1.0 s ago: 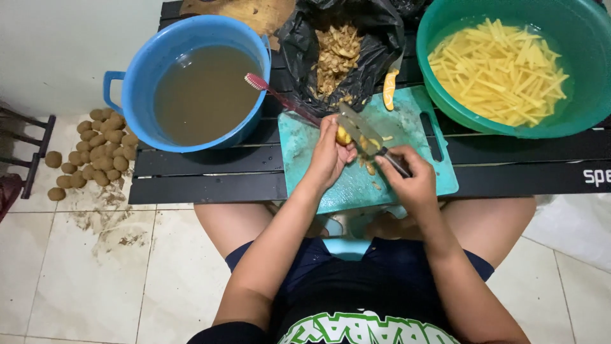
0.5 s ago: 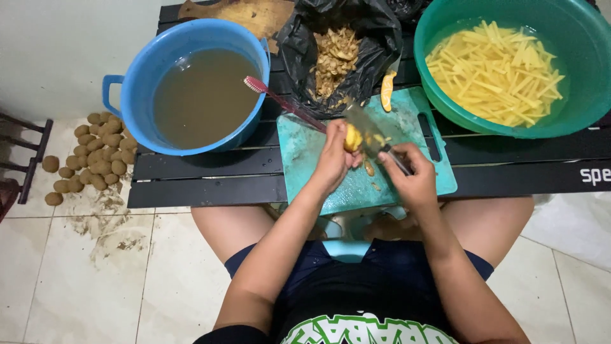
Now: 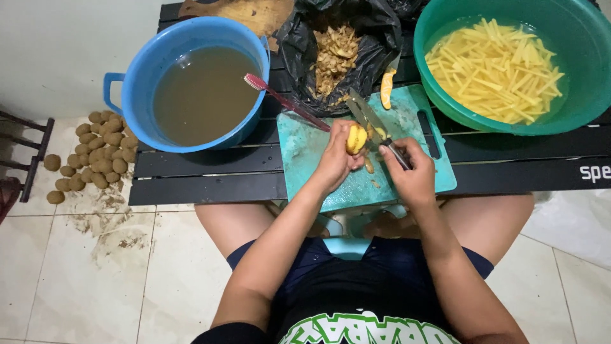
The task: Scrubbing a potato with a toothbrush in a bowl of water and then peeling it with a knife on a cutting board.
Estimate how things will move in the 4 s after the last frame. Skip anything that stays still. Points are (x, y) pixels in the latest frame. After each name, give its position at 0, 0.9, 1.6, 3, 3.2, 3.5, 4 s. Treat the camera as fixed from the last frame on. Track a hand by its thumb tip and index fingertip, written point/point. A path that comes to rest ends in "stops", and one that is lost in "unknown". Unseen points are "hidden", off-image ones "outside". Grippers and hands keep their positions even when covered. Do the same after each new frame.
left hand: (346, 127)/(354, 126) (357, 134)/(353, 118) (361, 144)/(365, 128) (362, 145)/(366, 126) (365, 141)/(367, 123) stops
right hand: (384, 148)/(392, 148) (390, 152)/(399, 146) (394, 149)/(404, 136) unknown

